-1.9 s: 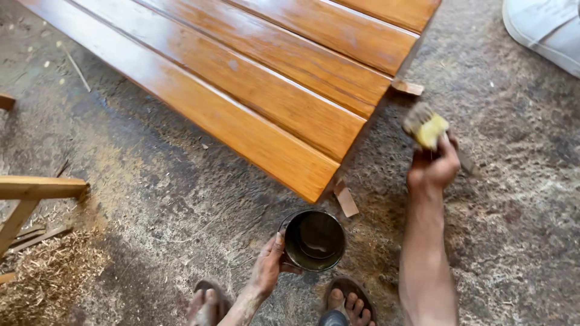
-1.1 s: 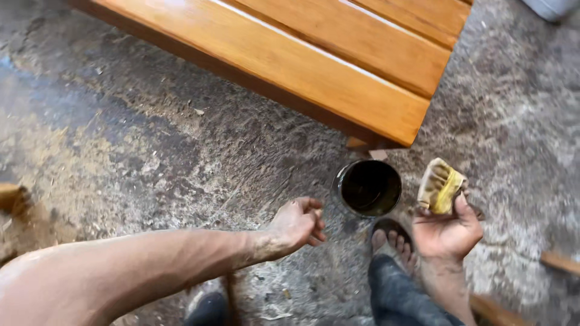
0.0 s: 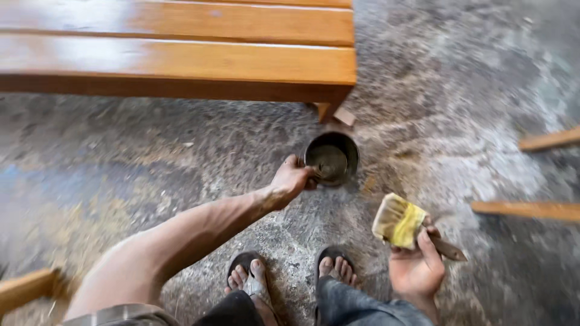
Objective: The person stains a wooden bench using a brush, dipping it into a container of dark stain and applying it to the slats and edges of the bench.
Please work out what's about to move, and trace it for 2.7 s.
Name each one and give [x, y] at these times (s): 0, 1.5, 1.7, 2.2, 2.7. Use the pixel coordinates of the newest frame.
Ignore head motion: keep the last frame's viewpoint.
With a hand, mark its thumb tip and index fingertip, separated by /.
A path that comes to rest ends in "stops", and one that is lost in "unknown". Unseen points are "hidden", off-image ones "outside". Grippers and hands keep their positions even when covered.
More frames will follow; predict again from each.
paintbrush with yellow band and wooden handle: [410, 229] [26, 152] [8, 163] [26, 171] [27, 173]
metal can of dark stain: [331, 159] [40, 178] [38, 177] [35, 180] [48, 177]
left hand: [314, 168]/[305, 167] [40, 195]/[43, 201] [37, 193]/[41, 200] [34, 191]/[42, 198] [45, 197]/[50, 203]
right hand: [420, 234]/[429, 230] [19, 150]/[31, 142] [6, 166]/[6, 158] [32, 178]/[19, 174] [31, 181]/[28, 179]

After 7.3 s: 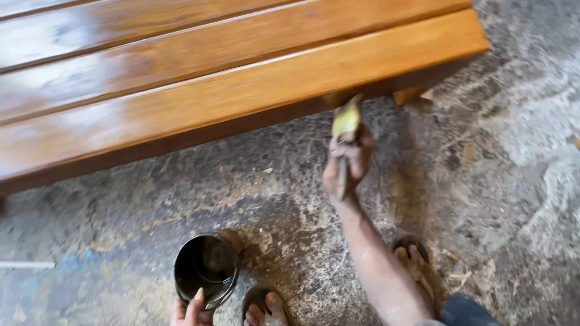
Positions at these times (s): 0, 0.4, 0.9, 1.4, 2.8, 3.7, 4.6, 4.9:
paintbrush with yellow band and wooden handle: [345, 134] [191, 178] [362, 134] [109, 203] [119, 304] [155, 280] [38, 217] outside
metal can of dark stain: hidden [190, 281] [174, 288] [164, 300] [154, 283] [142, 294] [135, 307] [148, 301]
right hand: [337, 141]/[338, 146] [201, 192]/[200, 190] [340, 151]/[342, 158] [128, 214]/[127, 215] [126, 312]/[118, 305] [167, 286]/[160, 284] [54, 245]/[49, 239] outside

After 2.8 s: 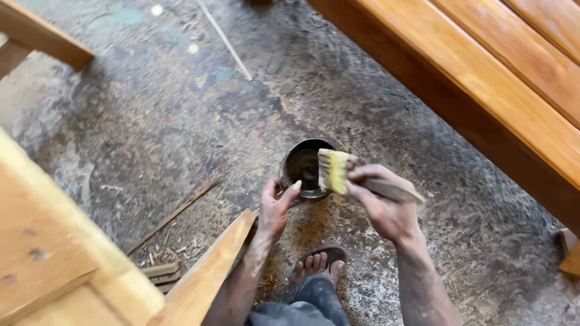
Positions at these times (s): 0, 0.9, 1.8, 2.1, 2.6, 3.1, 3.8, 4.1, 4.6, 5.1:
paintbrush with yellow band and wooden handle: [352, 176] [358, 182] [373, 72] [300, 12] outside outside outside outside [451, 123] [396, 78]
metal can of dark stain: [309, 169] [311, 171] [286, 168] [288, 173] [298, 179] [300, 180] [294, 177] [287, 172] stops
left hand: [297, 183]/[291, 184] [289, 182]/[292, 187] [274, 182]/[273, 188] [275, 186]/[271, 194] [285, 194]/[277, 200] [289, 194]/[280, 201] [282, 191]/[275, 198] [274, 187]/[271, 194] [273, 185]/[272, 188] [273, 184]/[272, 188]
right hand: [346, 184]/[351, 176] [359, 193]/[359, 188] [349, 95]/[355, 88] [285, 37]/[292, 38] outside outside outside [282, 27]/[289, 10] [422, 167]/[434, 137] [354, 107]/[373, 106]

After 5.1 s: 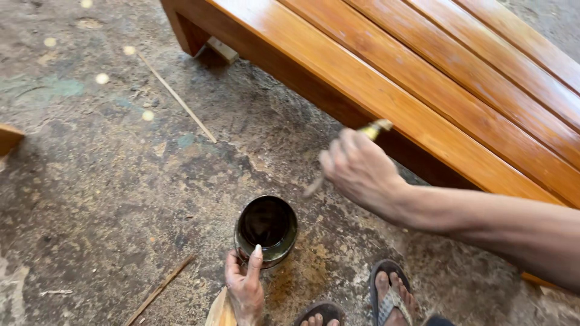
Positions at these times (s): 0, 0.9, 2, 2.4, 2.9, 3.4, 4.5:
paintbrush with yellow band and wooden handle: [363, 138] [171, 27] [353, 144] [427, 200] [359, 150] [163, 45] [174, 15]
metal can of dark stain: [266, 231] [275, 235] [261, 225] [253, 195] [255, 194] [258, 194] [260, 195]
left hand: [255, 250]/[253, 253] [266, 251]/[256, 262] [252, 246]/[249, 242] [249, 215]/[244, 215] [247, 214]/[245, 216] [252, 213]/[252, 218] [253, 212]/[253, 214]
right hand: [328, 166]/[346, 164] [165, 53]/[180, 51] [339, 167]/[342, 158] [412, 222]/[416, 211] [312, 182]/[340, 170] [173, 68]/[165, 61] [178, 44]/[184, 32]

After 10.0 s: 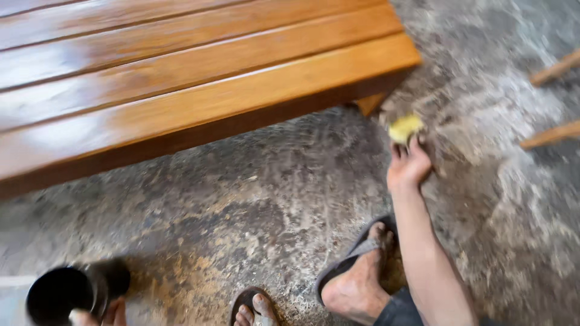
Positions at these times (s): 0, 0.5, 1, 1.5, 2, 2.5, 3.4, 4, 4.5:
paintbrush with yellow band and wooden handle: [406, 133] [129, 236] outside outside outside outside outside outside outside
right hand: [410, 134]/[416, 134] [135, 249]/[138, 233] outside outside outside outside outside outside outside

